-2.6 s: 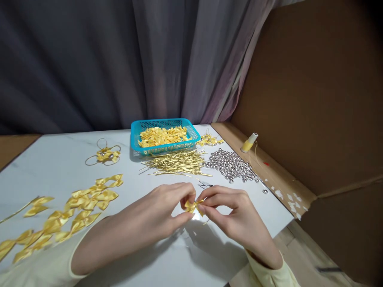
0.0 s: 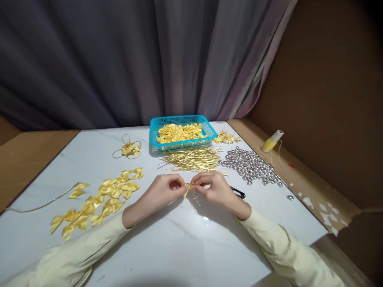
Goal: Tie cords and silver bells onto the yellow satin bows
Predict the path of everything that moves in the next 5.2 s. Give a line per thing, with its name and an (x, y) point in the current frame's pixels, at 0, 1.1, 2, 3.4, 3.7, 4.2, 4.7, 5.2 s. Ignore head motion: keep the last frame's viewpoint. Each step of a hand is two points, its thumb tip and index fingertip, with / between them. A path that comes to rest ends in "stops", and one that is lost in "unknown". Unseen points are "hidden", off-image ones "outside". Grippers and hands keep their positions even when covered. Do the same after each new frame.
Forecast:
right hand: (192, 187)/(190, 193) (193, 189)/(190, 195) (193, 187)/(191, 193) (194, 187)/(191, 193) (193, 187)/(190, 193) (194, 187)/(190, 192) (207, 173)/(204, 175) (195, 194)/(196, 190)

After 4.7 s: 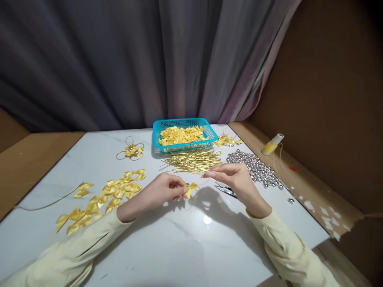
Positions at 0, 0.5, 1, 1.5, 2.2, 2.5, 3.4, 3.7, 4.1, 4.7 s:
yellow satin bow with cord loop and silver bell: (190, 189) (190, 186) (189, 181) (191, 179) stops
left hand: (190, 189)/(189, 197) (189, 187)/(187, 194) (186, 181)/(186, 188) (188, 181)/(189, 188) (191, 179)/(190, 190) (192, 179)/(190, 191) (191, 179)/(185, 192) (191, 178)/(192, 183) (191, 181)/(194, 187) (191, 182)/(194, 188)
right hand: (208, 174)/(206, 175) (197, 194)/(197, 190) (195, 193)/(191, 195) (194, 191)/(194, 201) (196, 193)/(196, 203) (197, 193)/(197, 205) (195, 189)/(194, 200) (196, 187)/(193, 198) (195, 187)/(194, 200) (193, 188)/(194, 198)

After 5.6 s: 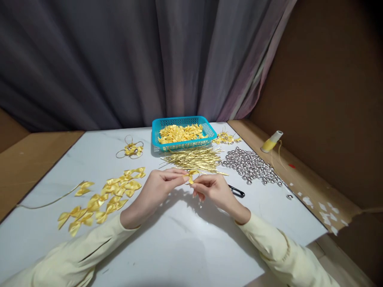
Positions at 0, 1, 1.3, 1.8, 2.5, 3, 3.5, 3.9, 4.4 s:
right hand: (192, 185)/(194, 195) (192, 185)/(194, 194) (192, 185)/(195, 196) (194, 186)/(194, 196) (195, 186)/(195, 198) (194, 185)/(190, 194) (194, 184)/(190, 193) (188, 185)/(187, 188) (189, 185)/(190, 194)

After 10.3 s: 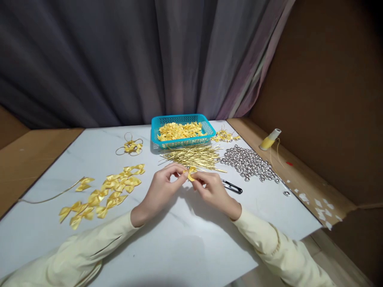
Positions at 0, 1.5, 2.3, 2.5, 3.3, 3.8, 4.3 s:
yellow satin bow with cord loop and silver bell: (191, 174) (189, 169) (189, 168) (191, 170) (189, 185) (192, 192) (196, 194)
left hand: (187, 172)/(186, 180) (187, 168)/(187, 174) (185, 169)/(187, 172) (187, 172)/(189, 176) (190, 183)/(189, 191) (193, 188)/(194, 194) (194, 190)/(195, 198)
right hand: (193, 180)/(193, 190) (194, 180)/(192, 180) (199, 179)/(194, 172) (202, 173)/(196, 170) (193, 182)/(192, 185) (193, 184)/(193, 191) (200, 175)/(203, 184)

